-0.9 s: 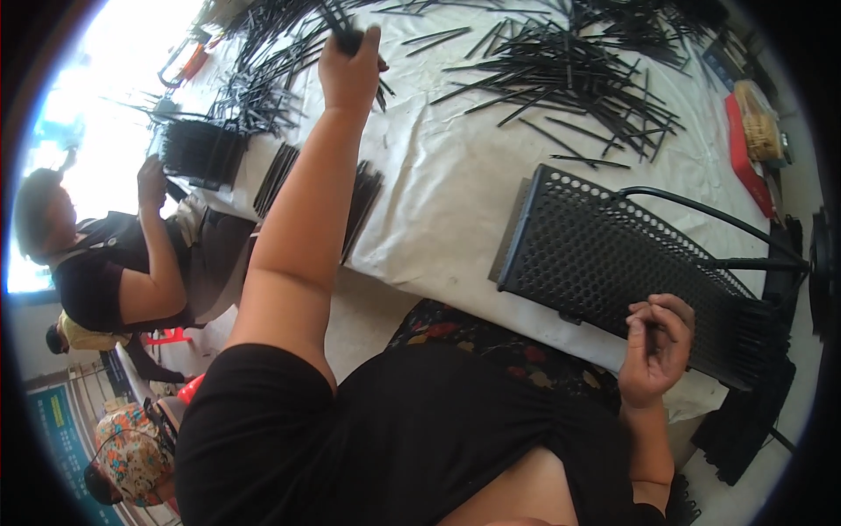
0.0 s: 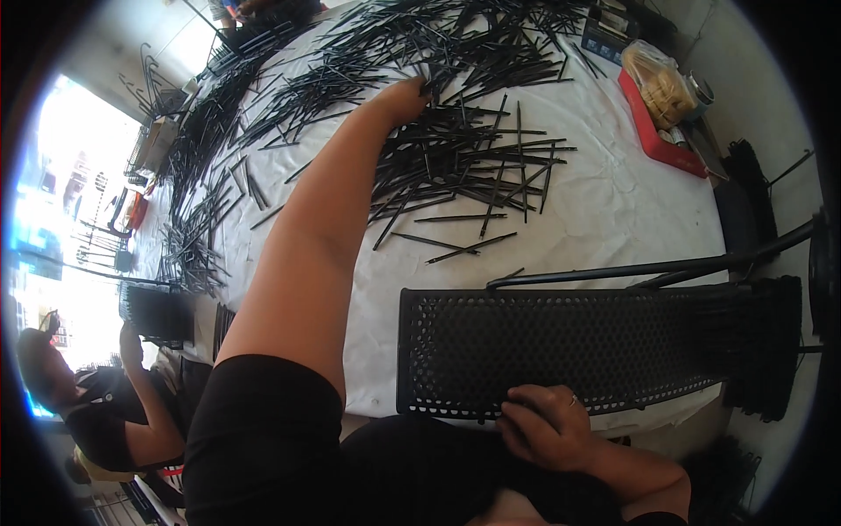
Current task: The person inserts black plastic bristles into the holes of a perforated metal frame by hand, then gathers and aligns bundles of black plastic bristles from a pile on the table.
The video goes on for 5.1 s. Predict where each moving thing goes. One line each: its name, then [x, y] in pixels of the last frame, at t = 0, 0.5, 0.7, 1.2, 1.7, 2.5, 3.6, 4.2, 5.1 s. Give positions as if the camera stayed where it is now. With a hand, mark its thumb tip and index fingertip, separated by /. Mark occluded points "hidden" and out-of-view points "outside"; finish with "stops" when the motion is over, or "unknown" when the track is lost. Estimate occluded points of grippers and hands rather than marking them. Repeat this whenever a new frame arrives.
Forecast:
bundle of black plastic bristles: [431, 87] [418, 143] [429, 165] [426, 166] [396, 146] [346, 164] [347, 292] [336, 307] [301, 296]
left hand: [432, 96]/[422, 85] [434, 134]/[399, 136] [450, 200]/[407, 146] [412, 196]/[410, 157] [387, 153]/[438, 101] [366, 196]/[352, 174] [387, 322]/[350, 281] [378, 333]/[343, 280] [339, 311]/[318, 275]
right hand: [505, 420]/[507, 404] [503, 424]/[507, 408] [501, 423]/[521, 396] [522, 411]/[532, 400] [538, 408]/[609, 411] [504, 377]/[504, 368] [313, 313]/[329, 273] [298, 321]/[304, 294] [287, 356]/[279, 282]

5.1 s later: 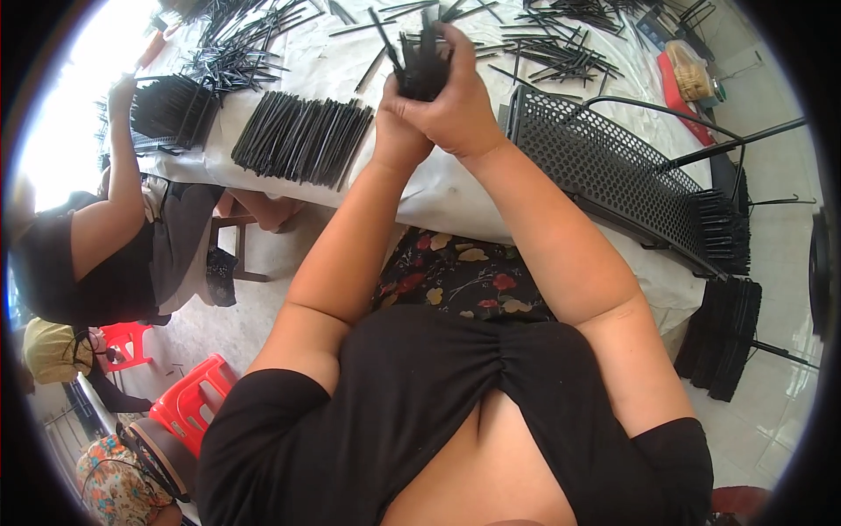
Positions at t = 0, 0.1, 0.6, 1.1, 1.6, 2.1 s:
bundle of black plastic bristles: [422, 68] [439, 81] [436, 91] [451, 80] [439, 102] [472, 128]
left hand: [440, 101]/[422, 71] [451, 110]/[413, 62] [463, 111]/[417, 57] [470, 113]/[429, 50] [467, 133]/[445, 99] [493, 166]/[482, 135]
right hand: [389, 114]/[433, 36] [396, 105]/[452, 36] [408, 72]/[469, 22] [409, 96]/[489, 42] [422, 79]/[435, 67] [456, 65]/[446, 68]

